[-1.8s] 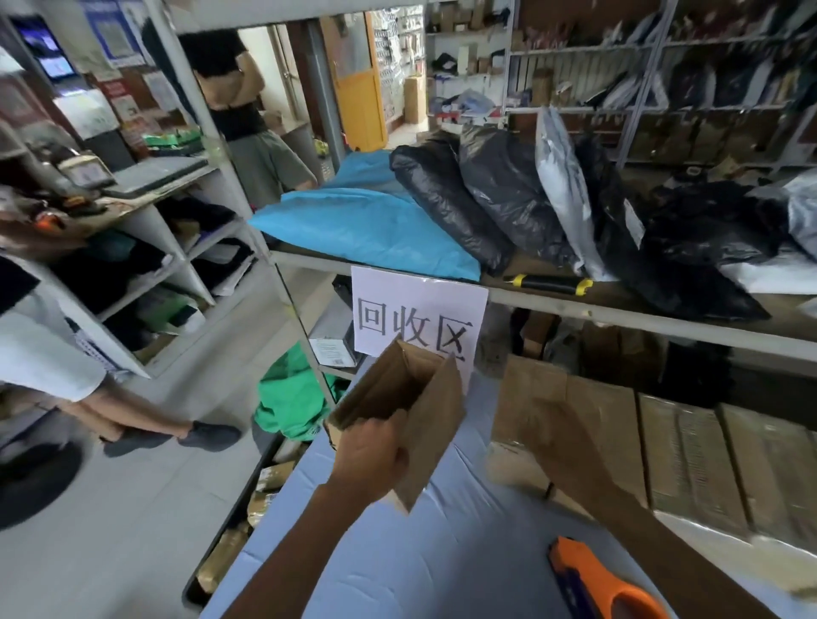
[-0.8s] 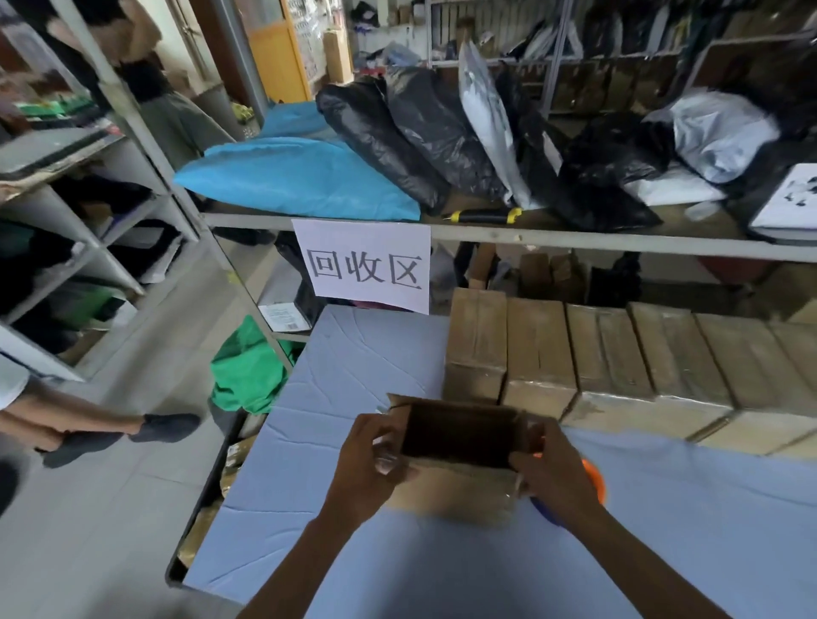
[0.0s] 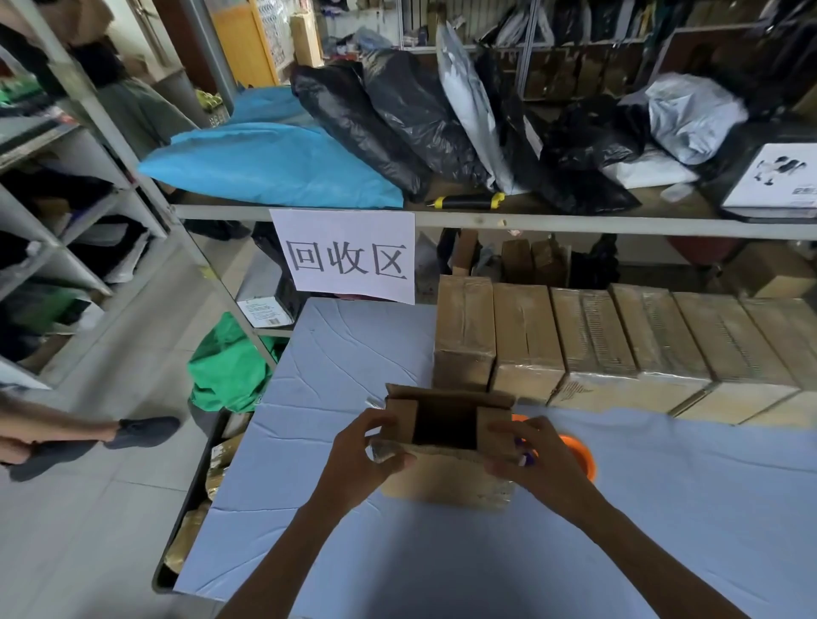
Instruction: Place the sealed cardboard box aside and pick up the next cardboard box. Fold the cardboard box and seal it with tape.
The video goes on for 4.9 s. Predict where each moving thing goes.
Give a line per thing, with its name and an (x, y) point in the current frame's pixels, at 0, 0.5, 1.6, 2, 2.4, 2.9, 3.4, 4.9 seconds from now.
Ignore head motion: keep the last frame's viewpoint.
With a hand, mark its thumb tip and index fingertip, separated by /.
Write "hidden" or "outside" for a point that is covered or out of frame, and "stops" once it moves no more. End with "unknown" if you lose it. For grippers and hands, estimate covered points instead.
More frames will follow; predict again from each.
small brown cardboard box: (446, 447) (447, 448) (449, 450) (454, 452) (454, 450) (452, 450) (494, 463) (492, 473)
orange and blue tape dispenser: (569, 456) (569, 456) (569, 456) (569, 456) (550, 448) (564, 415) (529, 415) (526, 420)
left hand: (415, 455)/(401, 419) (410, 444)/(393, 402) (402, 426)/(387, 408) (402, 432)/(385, 419) (399, 434)/(382, 420) (402, 430)/(384, 419) (443, 419)/(430, 414) (458, 432)/(468, 422)
right hand: (483, 463)/(494, 426) (479, 456)/(519, 411) (489, 447)/(499, 416) (486, 457)/(500, 424) (528, 488)/(546, 470) (577, 433)/(577, 422) (548, 464)/(532, 399) (545, 467)/(528, 398)

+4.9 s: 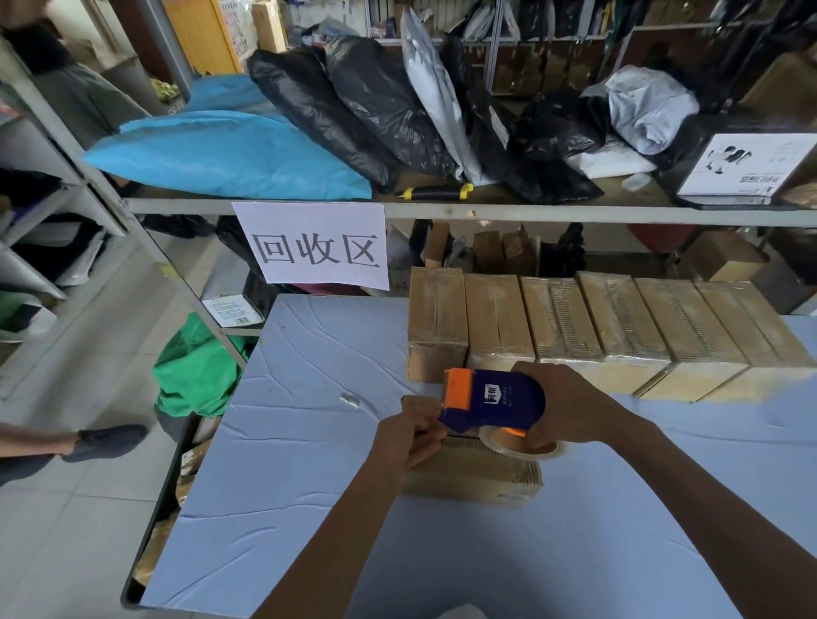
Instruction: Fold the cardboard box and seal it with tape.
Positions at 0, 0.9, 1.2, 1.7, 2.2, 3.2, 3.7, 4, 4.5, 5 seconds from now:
orange and blue tape dispenser: (498, 406) (501, 404) (501, 402) (496, 405) (507, 419) (494, 429) (493, 427) (492, 427) (496, 422) (488, 418)
left hand: (432, 422)/(442, 411) (440, 405)/(451, 408) (450, 409)/(456, 403) (432, 410)/(437, 406) (396, 419)/(396, 422) (399, 438)/(388, 424) (393, 423)/(390, 432) (388, 420)/(385, 433) (389, 417)/(385, 430) (396, 427)/(392, 433)
right hand: (517, 451)/(499, 385) (522, 449)/(506, 386) (518, 446)/(504, 379) (513, 449)/(495, 379) (526, 463)/(509, 396) (510, 468)/(493, 397) (509, 465)/(494, 397) (507, 461)/(494, 393) (510, 461)/(497, 392) (503, 455)/(491, 389)

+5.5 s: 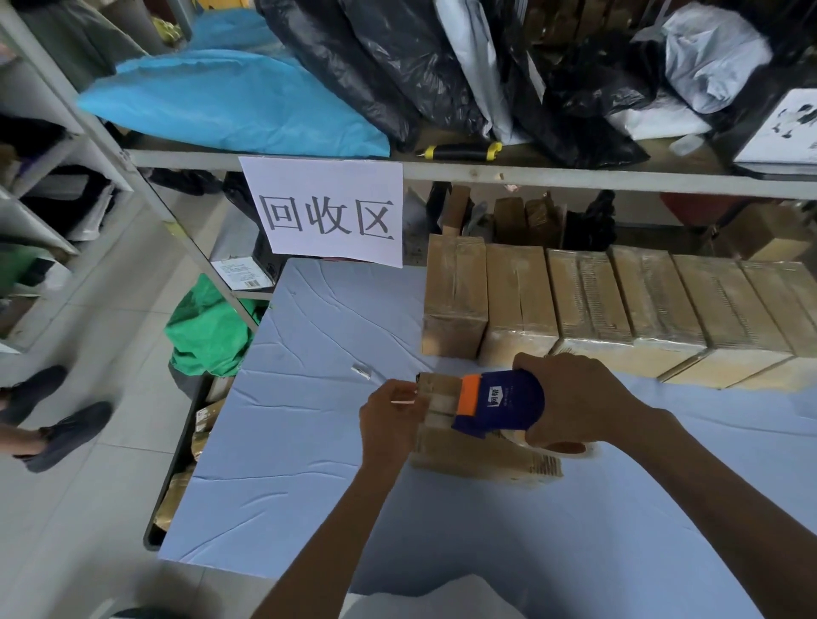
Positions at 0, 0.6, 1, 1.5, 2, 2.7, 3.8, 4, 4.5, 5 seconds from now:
small brown cardboard box: (475, 443) (446, 442) (440, 443) (444, 435) (453, 433) (414, 427) (395, 421) (390, 421) stops
orange and blue tape dispenser: (503, 405) (465, 405) (443, 407) (495, 410) (539, 416) (501, 412) (524, 421) (543, 418) (521, 428) (481, 418)
left hand: (422, 388)/(417, 388) (386, 404)/(380, 384) (388, 407)/(379, 394) (388, 411)/(381, 391) (392, 409)/(386, 392) (427, 412)/(430, 402) (456, 423)/(449, 405) (449, 421)/(443, 402) (447, 420)/(445, 403) (450, 416)/(442, 397)
right hand: (515, 438)/(504, 371) (460, 435)/(458, 378) (442, 433)/(439, 383) (498, 444)/(482, 372) (550, 454)/(527, 383) (507, 449)/(490, 379) (522, 460)/(507, 396) (545, 460)/(525, 395) (525, 462)/(516, 414) (484, 442)/(487, 400)

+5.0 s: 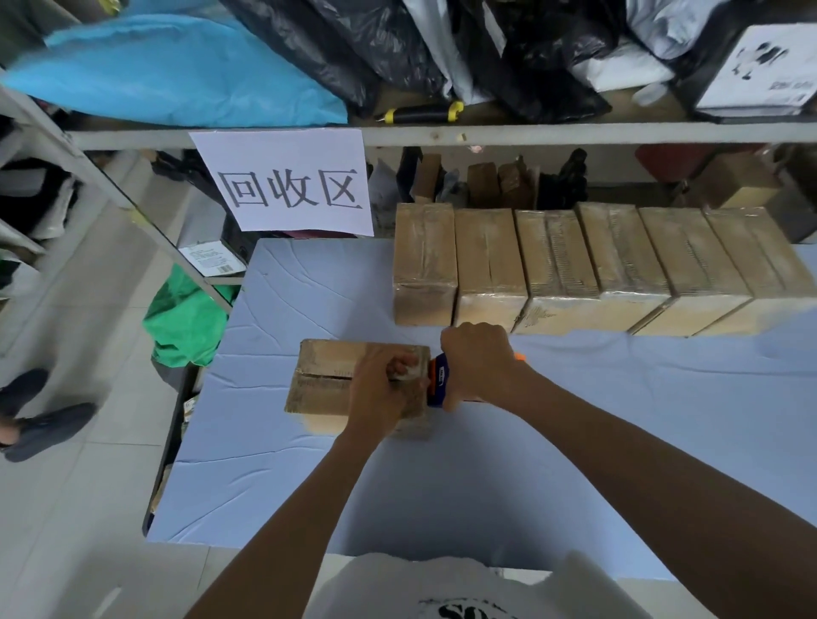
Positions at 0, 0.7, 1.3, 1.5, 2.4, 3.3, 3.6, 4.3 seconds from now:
small brown cardboard box: (356, 387) (355, 395) (355, 393) (355, 392) (354, 389) (355, 412) (357, 417) (370, 438)
orange and blue tape dispenser: (449, 379) (460, 385) (455, 381) (507, 377) (479, 391) (488, 401) stops
left hand: (423, 381)/(414, 364) (427, 380)/(414, 362) (427, 382)/(412, 362) (427, 384)/(412, 365) (405, 375)/(412, 360) (379, 374)/(352, 312) (390, 384)/(340, 322) (415, 414)/(370, 354)
right hand: (456, 402)/(457, 362) (452, 398)/(448, 368) (455, 395)/(450, 359) (461, 397)/(454, 373) (445, 378)/(451, 372) (417, 359)/(401, 356) (417, 358)/(409, 346) (411, 380)/(420, 373)

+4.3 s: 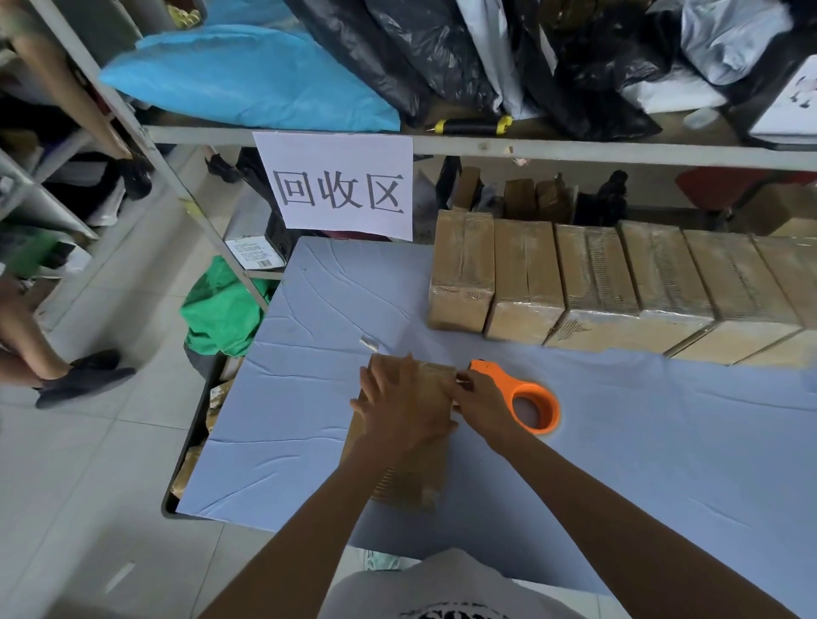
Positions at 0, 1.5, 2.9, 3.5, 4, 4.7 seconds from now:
orange and blue tape dispenser: (521, 400) (517, 374) (524, 380) (516, 378) (510, 379) (510, 381)
left hand: (445, 413)/(405, 350) (450, 371)/(466, 368) (416, 360)/(412, 367) (423, 364)/(420, 370) (424, 358)/(415, 357) (428, 360)/(416, 352)
right hand: (444, 379)/(452, 374) (525, 410)/(528, 374) (529, 425)/(529, 372) (517, 415)/(522, 368) (513, 416)/(518, 367) (511, 419)/(516, 371)

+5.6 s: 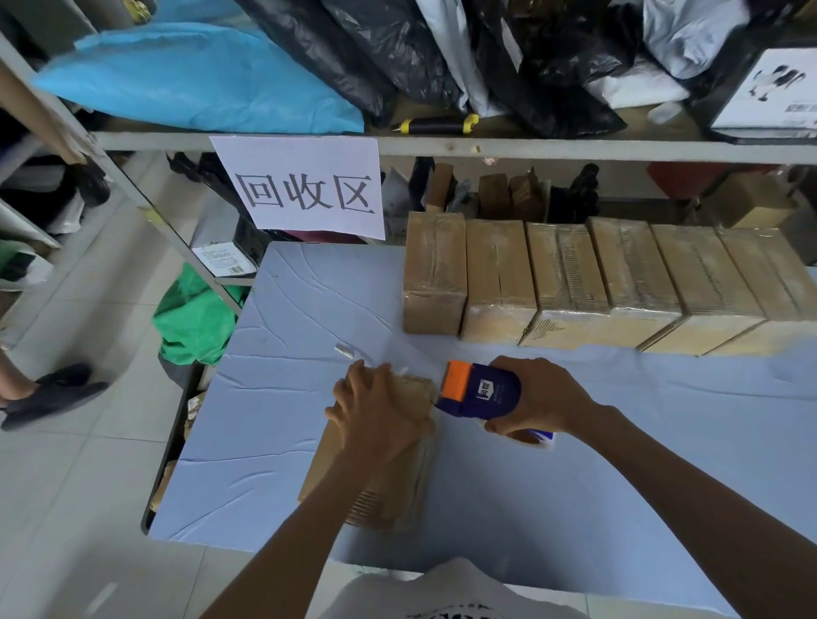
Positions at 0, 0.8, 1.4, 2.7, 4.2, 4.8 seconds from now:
small brown cardboard box: (373, 453) (367, 451) (378, 454) (387, 436) (410, 406) (410, 402)
orange and blue tape dispenser: (486, 394) (407, 365) (425, 376) (464, 409) (499, 404) (499, 404)
left hand: (435, 418)/(388, 364) (423, 396)/(374, 352) (442, 421)/(387, 355) (428, 400)/(377, 373) (396, 359)/(387, 338) (394, 345)/(391, 331)
right hand: (487, 433)/(485, 376) (402, 383)/(422, 339) (412, 382)/(438, 338) (465, 435)/(480, 394) (451, 355)/(448, 346) (445, 349)/(454, 348)

